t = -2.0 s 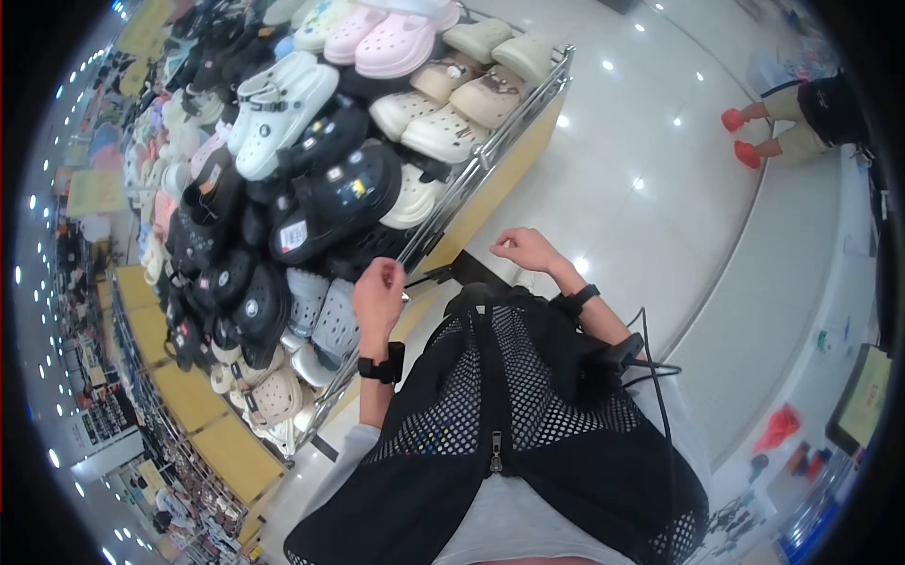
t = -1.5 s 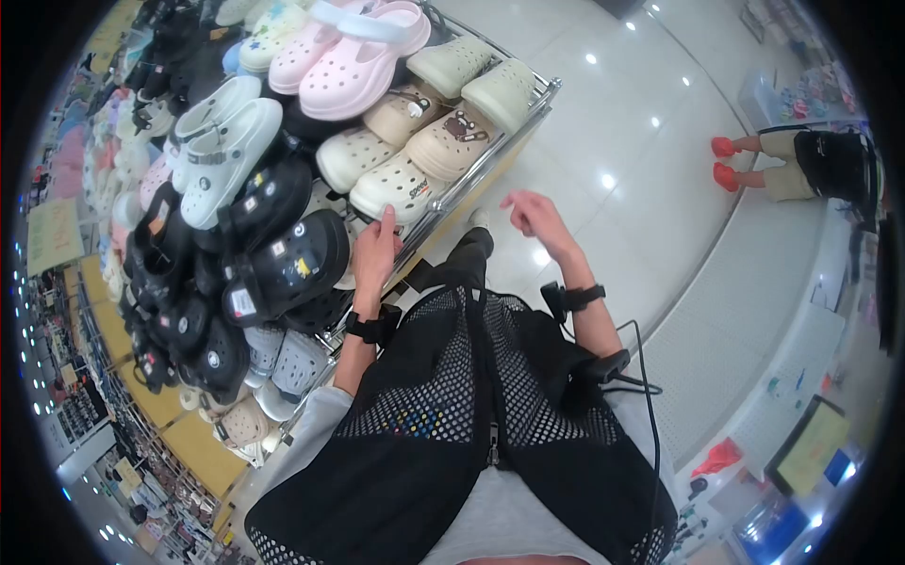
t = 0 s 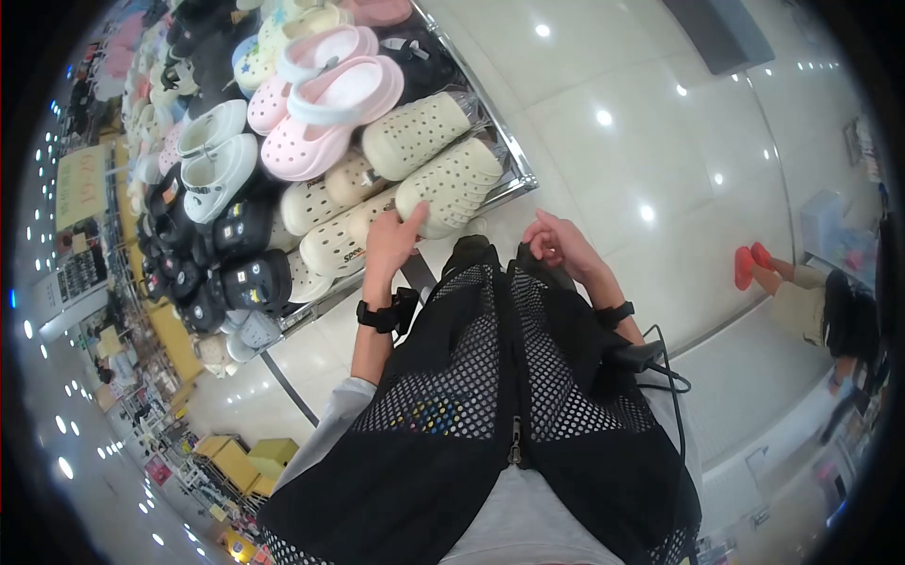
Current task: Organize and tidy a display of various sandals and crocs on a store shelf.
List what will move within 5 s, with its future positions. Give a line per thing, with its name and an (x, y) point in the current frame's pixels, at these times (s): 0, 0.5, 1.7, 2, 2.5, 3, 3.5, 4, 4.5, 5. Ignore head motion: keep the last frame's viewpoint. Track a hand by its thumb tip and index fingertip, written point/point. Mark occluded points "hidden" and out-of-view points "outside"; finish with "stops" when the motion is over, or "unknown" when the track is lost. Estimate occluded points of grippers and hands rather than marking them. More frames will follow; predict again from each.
left hand: (426, 197)/(421, 228) (381, 165)/(364, 178) (413, 163)/(375, 175) (384, 146)/(358, 161) (350, 10)/(330, 12) outside outside outside/(242, 2) (243, 7)/(242, 26) outside/(238, 15)
right hand: (537, 209)/(526, 242) (609, 174)/(600, 193) (534, 29)/(541, 37) outside/(486, 4) outside outside outside outside outside outside/(237, 4)

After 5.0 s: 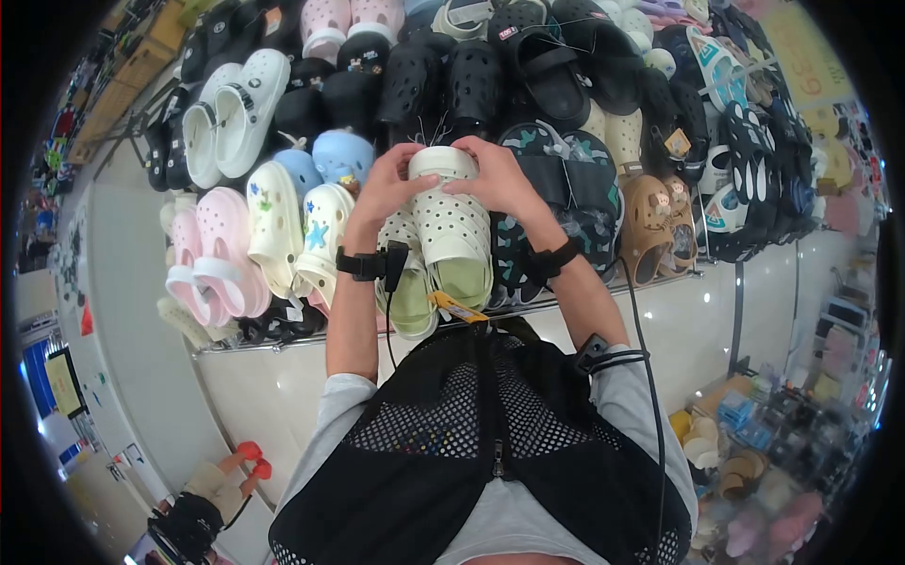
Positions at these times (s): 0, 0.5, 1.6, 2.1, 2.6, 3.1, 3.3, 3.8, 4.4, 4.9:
pale green perforated clog: (452, 226) (447, 242) (485, 246) (485, 246) (485, 246) (485, 246) (485, 246) (485, 246) (485, 246) hidden
left hand: (434, 171)/(424, 147) (435, 183)/(431, 154) (681, 275)/(693, 257) (686, 265)/(685, 258) (741, 238)/(739, 224) (762, 241)/(777, 219) (759, 234)/(771, 218) (762, 244)/(772, 209) (780, 218)/(793, 191) (786, 224)/(792, 190)
right hand: (447, 188)/(454, 148) (440, 185)/(456, 151) (685, 319)/(683, 315) (706, 323)/(703, 318) (772, 267)/(775, 259) (762, 246)/(775, 222) (761, 237)/(773, 221) (794, 238)/(804, 223) (781, 217)/(790, 194) (807, 218)/(807, 202)

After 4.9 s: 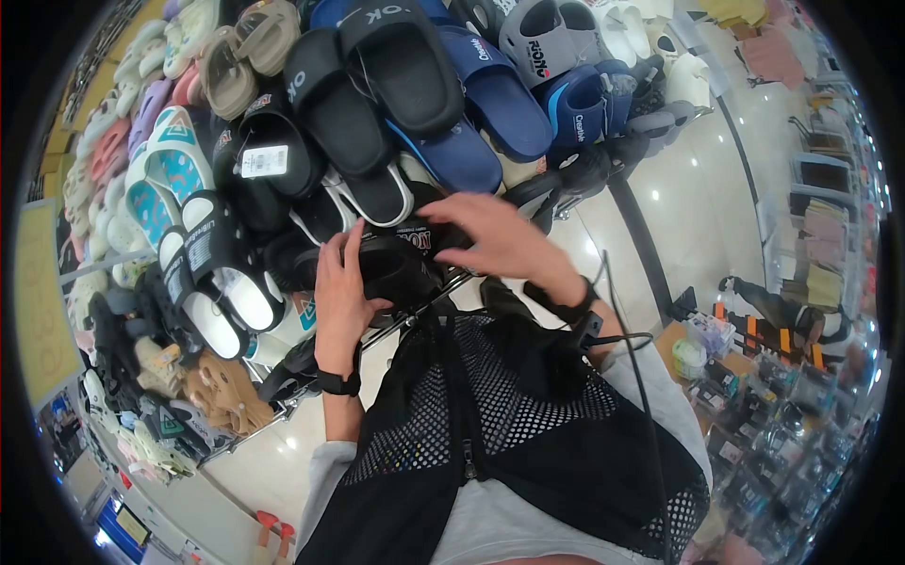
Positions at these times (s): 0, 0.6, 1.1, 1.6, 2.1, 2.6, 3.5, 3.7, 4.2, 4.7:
left hand: (388, 302)/(359, 220) (535, 223)/(552, 168) (536, 217)/(541, 164) (678, 155)/(689, 114) (672, 126)/(679, 97) (672, 117)/(673, 96) (698, 98)/(693, 51) (702, 96)/(694, 50) (700, 72)/(691, 45) (704, 65)/(692, 43)
right hand: (446, 253)/(430, 210) (554, 218)/(559, 171) (557, 197)/(557, 168) (696, 126)/(710, 104) (683, 128)/(683, 96) (680, 122)/(681, 93) (705, 89)/(696, 57) (707, 87)/(692, 58) (697, 84)/(683, 61) (704, 66)/(684, 49)

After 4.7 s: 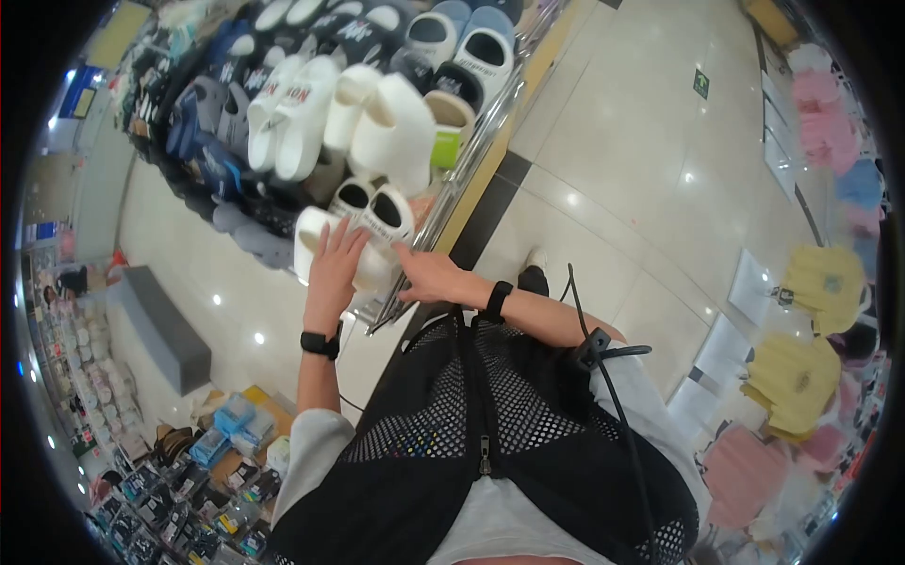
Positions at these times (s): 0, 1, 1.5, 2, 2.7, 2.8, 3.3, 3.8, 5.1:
left hand: (339, 262)/(368, 228) (535, 130)/(525, 95) (524, 40)/(475, 32) (495, 39)/(450, 38) outside outside (517, 7)/outside outside outside
right hand: (397, 287)/(399, 241) (566, 134)/(559, 115) (530, 68)/(515, 52) (504, 63)/(490, 57) outside/(518, 3) outside outside outside outside

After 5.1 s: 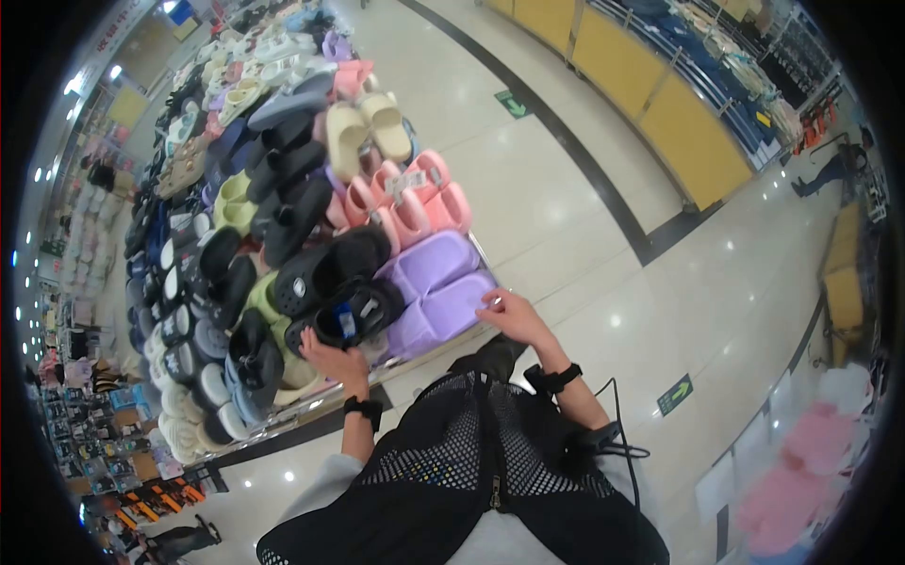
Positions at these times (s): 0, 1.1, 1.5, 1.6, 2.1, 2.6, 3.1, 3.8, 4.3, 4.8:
left hand: (341, 343)/(310, 325) (427, 303)/(396, 295) (469, 203)/(444, 205) (464, 203)/(444, 207) (460, 197)/(445, 204) (437, 160)/(434, 177) (403, 104)/(395, 113) (375, 59)/(366, 69) (335, 29)/(322, 28) (326, 41)/(321, 40)
right hand: (478, 311)/(485, 296) (459, 204)/(461, 205) (499, 170)/(500, 173) (502, 160)/(502, 164) (458, 123)/(459, 128) (379, 98)/(381, 100) (366, 84)/(382, 90) (367, 60)/(383, 65) (360, 32)/(362, 37) (330, 35)/(324, 36)

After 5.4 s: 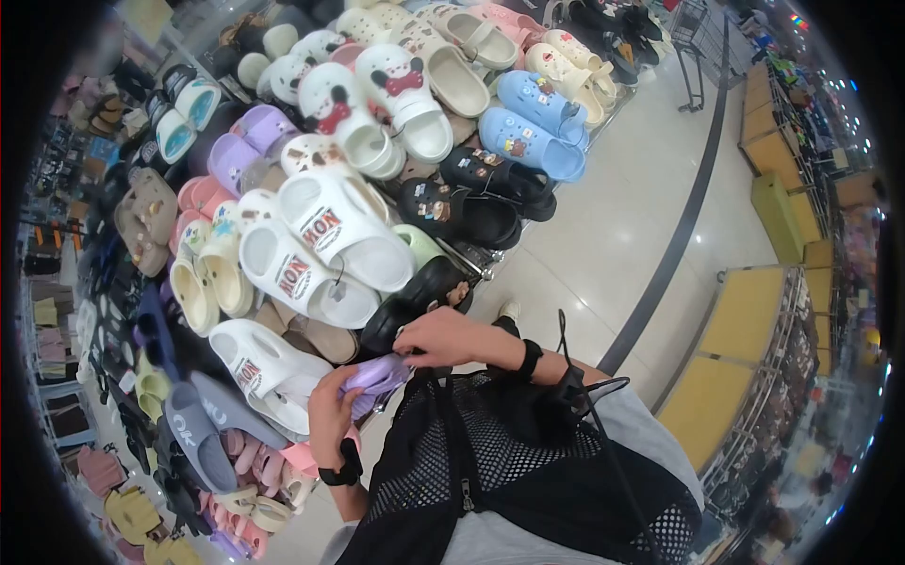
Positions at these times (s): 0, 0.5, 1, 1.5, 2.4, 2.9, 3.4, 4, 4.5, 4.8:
pair of small purple slides: (373, 380) (393, 375) (393, 375) (393, 375) (393, 375) (393, 375) hidden hidden hidden hidden
left hand: (365, 384)/(358, 365) (492, 273)/(487, 261) (570, 180)/(560, 148) (546, 150)/(527, 136) (642, 84)/(633, 71) (637, 72)/(634, 59) (661, 42)/(659, 30) (653, 38)/(650, 28) (672, 29)/(668, 21) (676, 37)/(671, 28)
right hand: (407, 364)/(398, 348) (584, 204)/(582, 207) (579, 165)/(581, 170) (569, 175)/(569, 176) (653, 125)/(651, 132) (673, 108)/(671, 112) (661, 58)/(655, 60) (656, 50)/(662, 64) (668, 44)/(666, 48) (668, 37)/(665, 33)

